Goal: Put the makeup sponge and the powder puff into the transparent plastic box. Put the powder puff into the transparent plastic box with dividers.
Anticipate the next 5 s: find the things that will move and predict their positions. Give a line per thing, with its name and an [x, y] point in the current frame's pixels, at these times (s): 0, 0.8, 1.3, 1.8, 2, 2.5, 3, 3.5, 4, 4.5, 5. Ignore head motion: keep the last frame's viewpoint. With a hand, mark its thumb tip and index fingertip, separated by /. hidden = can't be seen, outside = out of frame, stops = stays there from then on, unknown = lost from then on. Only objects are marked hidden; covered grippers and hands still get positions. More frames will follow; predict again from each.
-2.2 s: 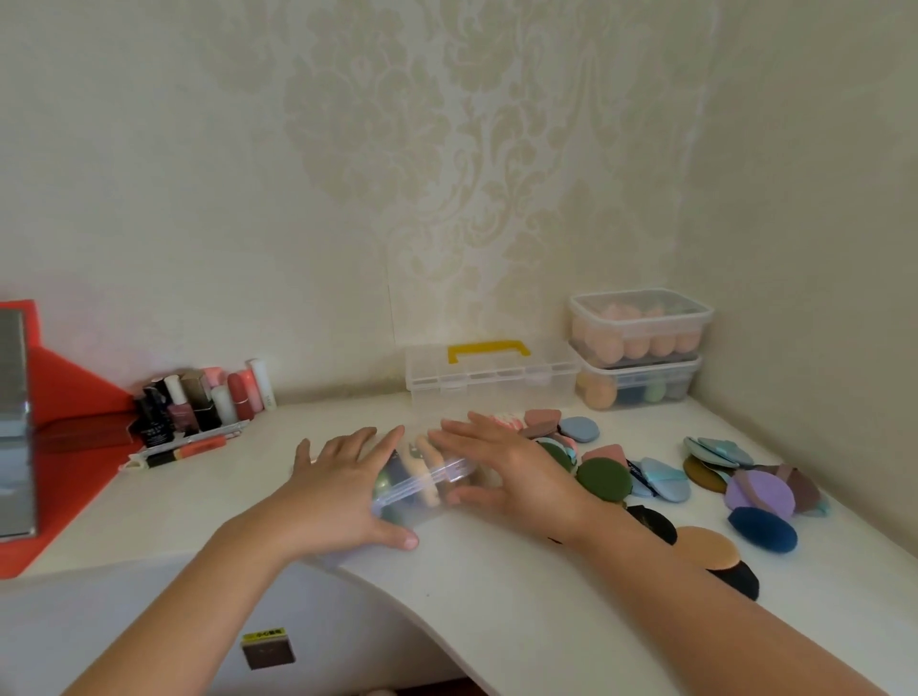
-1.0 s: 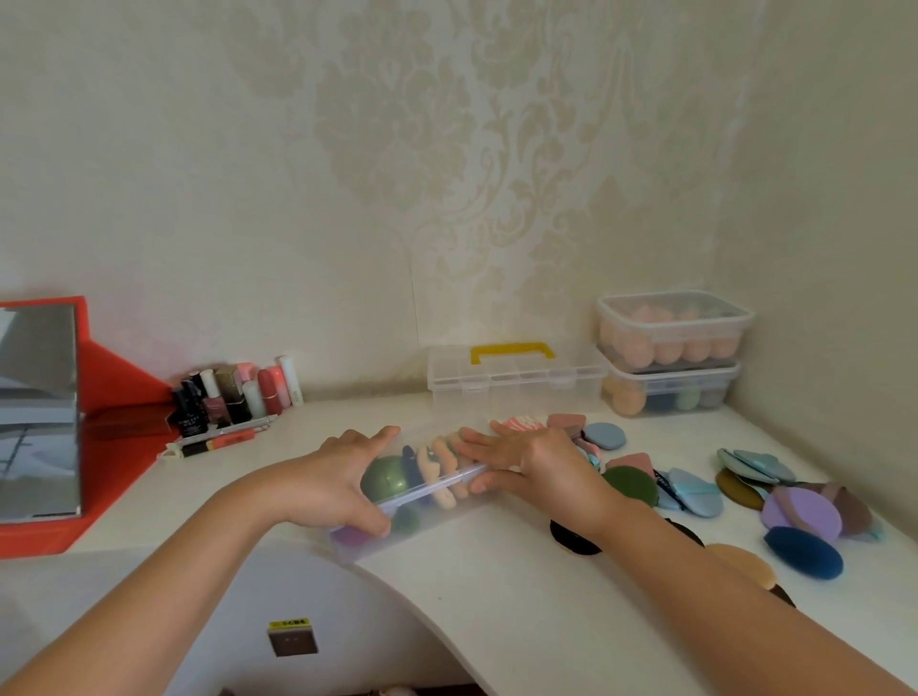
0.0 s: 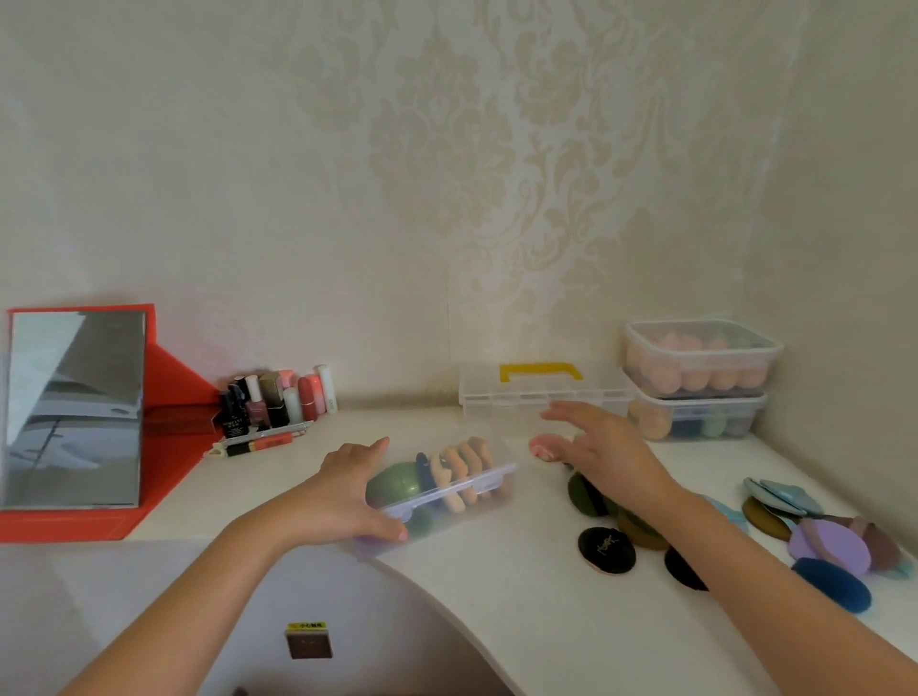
small clear box of makeup sponges: [435, 485] [427, 459] [394, 465] [379, 419] [379, 418] [387, 416] stops
clear divided box with yellow handle: [544, 397] [544, 397] [544, 397] [532, 392] [535, 394] [503, 357] [449, 500] [450, 498] stops
left hand: [411, 530]/[393, 429] [411, 493]/[395, 458] [378, 501]/[346, 463] [355, 438]/[334, 415] [332, 445]/[296, 417] [363, 404]/[296, 359] [394, 540]/[392, 435] [372, 520]/[375, 466] [395, 512]/[390, 451] [402, 482]/[397, 454] [415, 417]/[402, 390]
right hand: [538, 439]/[537, 411] [576, 438]/[576, 416] [538, 434]/[527, 366] [545, 409]/[530, 365] [548, 410]/[530, 368] [505, 379]/[498, 315] [448, 515]/[432, 440] [484, 511]/[461, 439] [522, 494]/[536, 459] [517, 476]/[508, 437] [524, 500]/[546, 441]

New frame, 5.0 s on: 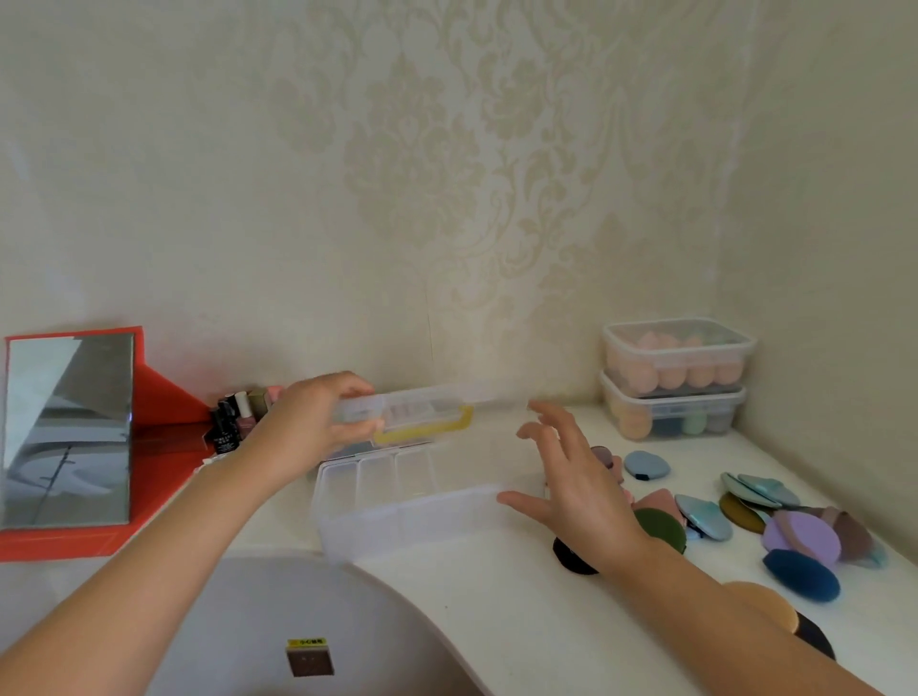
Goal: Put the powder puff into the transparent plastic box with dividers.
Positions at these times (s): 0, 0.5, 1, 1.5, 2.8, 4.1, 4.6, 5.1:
clear divided box with yellow handle: [427, 499] [431, 488] [439, 498] [434, 511] [470, 476] [472, 493] [472, 487] [478, 483]
mauve powder puff: [600, 455] [600, 455] [593, 461] [489, 456] [463, 559] [463, 559] [463, 559] hidden
mauve puff with blue ribbon: [608, 474] [608, 474] hidden hidden [625, 488] [479, 445] [470, 509] [466, 535]
left hand: [387, 424]/[376, 399] [342, 429]/[326, 395] [356, 451]/[389, 459] [394, 494]/[413, 484] [501, 556]/[477, 521] [462, 558]/[457, 535] [460, 559]/[453, 540] [468, 554]/[457, 534]
right hand: [496, 502]/[517, 443] [510, 482]/[509, 457] [608, 453]/[597, 447] [517, 442]/[481, 435] [626, 488]/[633, 488] [516, 452]/[476, 444] [454, 497]/[461, 500] [469, 521]/[505, 541]

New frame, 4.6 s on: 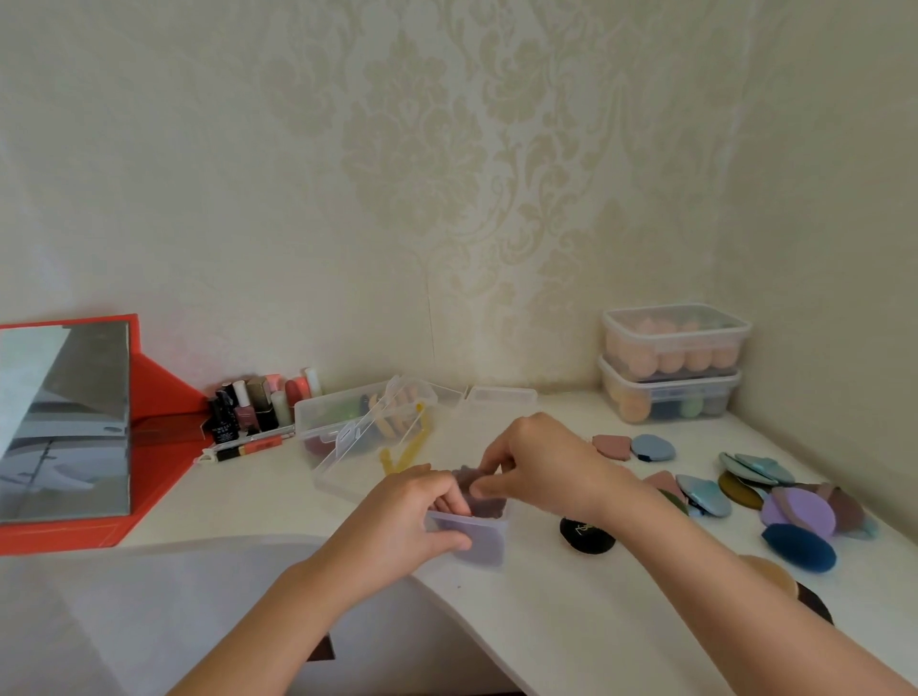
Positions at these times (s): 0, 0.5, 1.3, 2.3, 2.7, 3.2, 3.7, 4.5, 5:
clear divided box with yellow handle: [480, 471] [486, 467] [492, 468] [497, 466] stops
mauve puff with blue ribbon: [482, 491] [478, 517] hidden hidden hidden hidden hidden hidden hidden
green puff with black ribbon: hidden hidden [573, 467] [523, 497] [498, 512] stops
green round powder puff: [674, 502] [674, 502] [674, 502] [674, 502] [674, 502] [660, 509] [525, 461] [511, 487] [514, 499]
left hand: [472, 540]/[466, 522] [480, 535]/[469, 516] [505, 539]/[496, 512] [503, 551]/[486, 523] [508, 540]/[491, 504] [516, 531]/[511, 499] [518, 527]/[507, 487] [517, 540]/[507, 501] [512, 546]/[496, 506]
right hand: [466, 480]/[472, 483] [481, 503]/[517, 521] [576, 467]/[561, 466] [489, 497]/[518, 517] [540, 462]/[540, 464] [644, 520]/[614, 457] [508, 449]/[506, 442] [498, 471]/[509, 468] [490, 470]/[486, 467]

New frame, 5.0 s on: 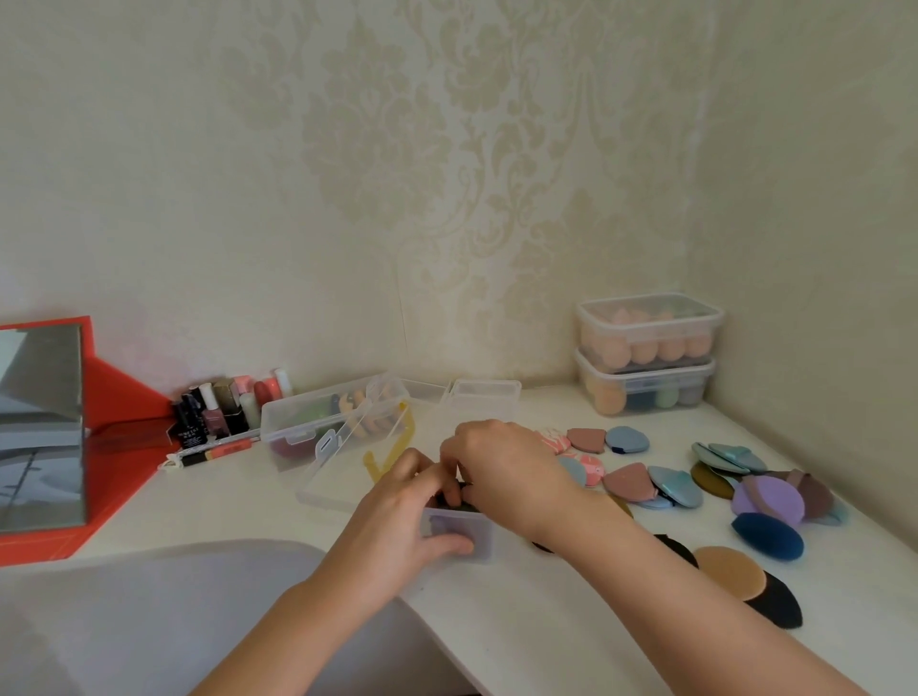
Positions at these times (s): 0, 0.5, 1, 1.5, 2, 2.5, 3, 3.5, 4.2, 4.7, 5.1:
green round powder puff: [462, 497] [491, 504] stops
black and tan puff with logo: [542, 545] [542, 545] [555, 511] [460, 436] [473, 475] hidden hidden hidden hidden hidden hidden
tan round powder puff: [732, 571] [732, 571] [732, 571] [732, 571] [732, 571] [732, 577] [733, 583] [563, 421] [477, 458] [478, 480] hidden
plain black powder puff: [776, 601] [776, 601] [776, 601] [776, 601] [776, 601] [776, 601] [776, 601] [776, 601] hidden hidden [741, 588]
left hand: [477, 545]/[459, 505] [476, 544]/[461, 498] [480, 541]/[481, 471] [482, 532]/[473, 458] [494, 500]/[474, 456] [487, 471]/[472, 494] [488, 471]/[485, 500] [490, 471]/[475, 496] [494, 475]/[473, 478] [494, 476]/[469, 476] [495, 480]/[491, 488]
right hand: [452, 468]/[449, 465] [519, 450]/[538, 450] [528, 488]/[541, 485] [456, 419]/[465, 418] [470, 458]/[461, 456] [485, 453]/[477, 461] [740, 592]/[698, 539] [570, 404]/[562, 404] [487, 446]/[518, 459] [506, 458]/[507, 461] [719, 575]/[721, 517]

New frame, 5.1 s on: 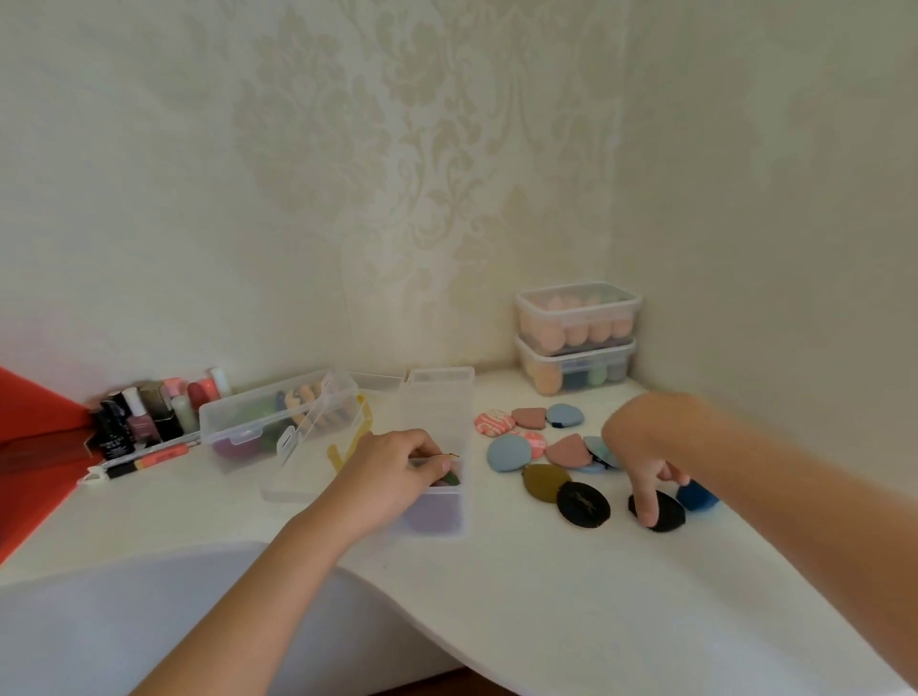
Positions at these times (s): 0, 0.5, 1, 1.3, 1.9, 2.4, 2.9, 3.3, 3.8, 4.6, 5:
clear divided box with yellow handle: [432, 448] [432, 449] [431, 455] [436, 454] [444, 450] [442, 448] [441, 457] [439, 456] [443, 454] [443, 451] [449, 458]
plain black powder puff: [658, 511] [614, 475] [446, 426] [451, 442] hidden hidden hidden hidden hidden hidden hidden
black and tan puff with ribbon: [582, 504] [582, 504] [582, 504] [582, 504] [582, 504] [558, 453] [463, 422] [449, 442] [450, 460] hidden hidden
lavender round powder puff: [681, 451] [681, 451] [681, 451] [681, 451] [681, 451] [681, 451] [681, 451] [681, 451] [681, 451] [677, 456] [543, 400]
left hand: [449, 458]/[446, 465] [450, 448]/[437, 462] [449, 448]/[442, 453] [448, 448]/[433, 445] [460, 448]/[457, 451] [461, 447]/[450, 448] [457, 445]/[456, 451] [457, 448]/[451, 449] [457, 456]/[442, 457] [457, 455]/[467, 447] [471, 469]/[476, 468]
right hand: [644, 518]/[645, 471] [610, 475]/[620, 469] [439, 429]/[433, 392] [439, 435]/[425, 439] [501, 456]/[516, 432] [538, 442]/[529, 430] [446, 414]/[439, 412] [447, 432]/[433, 430] [451, 436]/[454, 448] [656, 432]/[660, 418] [537, 380]/[523, 382]

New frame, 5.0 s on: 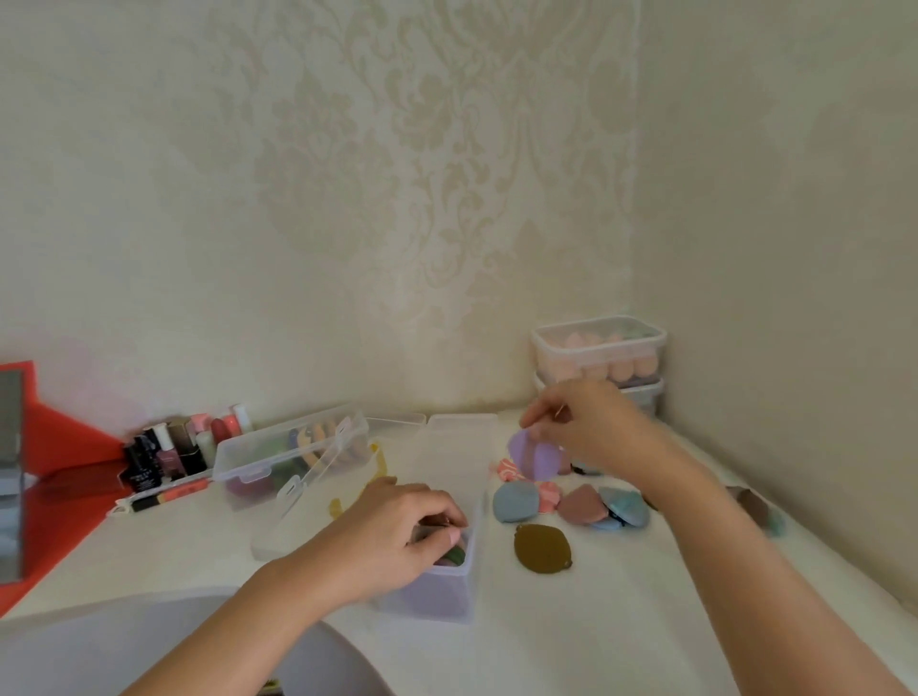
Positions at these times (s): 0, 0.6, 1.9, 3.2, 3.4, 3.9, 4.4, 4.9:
lavender round powder puff: [535, 453] [449, 456] [458, 508] stops
olive brown powder puff: [542, 548] [542, 548] [529, 541] [460, 489] stops
light blue powder puff: [516, 501] [516, 501] [516, 501] [516, 501] [513, 503] [518, 499] [455, 465] [459, 479]
left hand: [462, 524]/[470, 523] [463, 527]/[457, 524] [450, 483]/[452, 498] [451, 486]/[450, 502] [443, 484]/[448, 503] [447, 487]/[454, 500] stops
right hand: [538, 427]/[523, 429] [460, 438]/[451, 445] [532, 567]/[523, 527] [517, 435]/[509, 441] [510, 478]/[523, 471] [524, 458]/[519, 450] [465, 443]/[452, 434] [459, 460]/[444, 458]

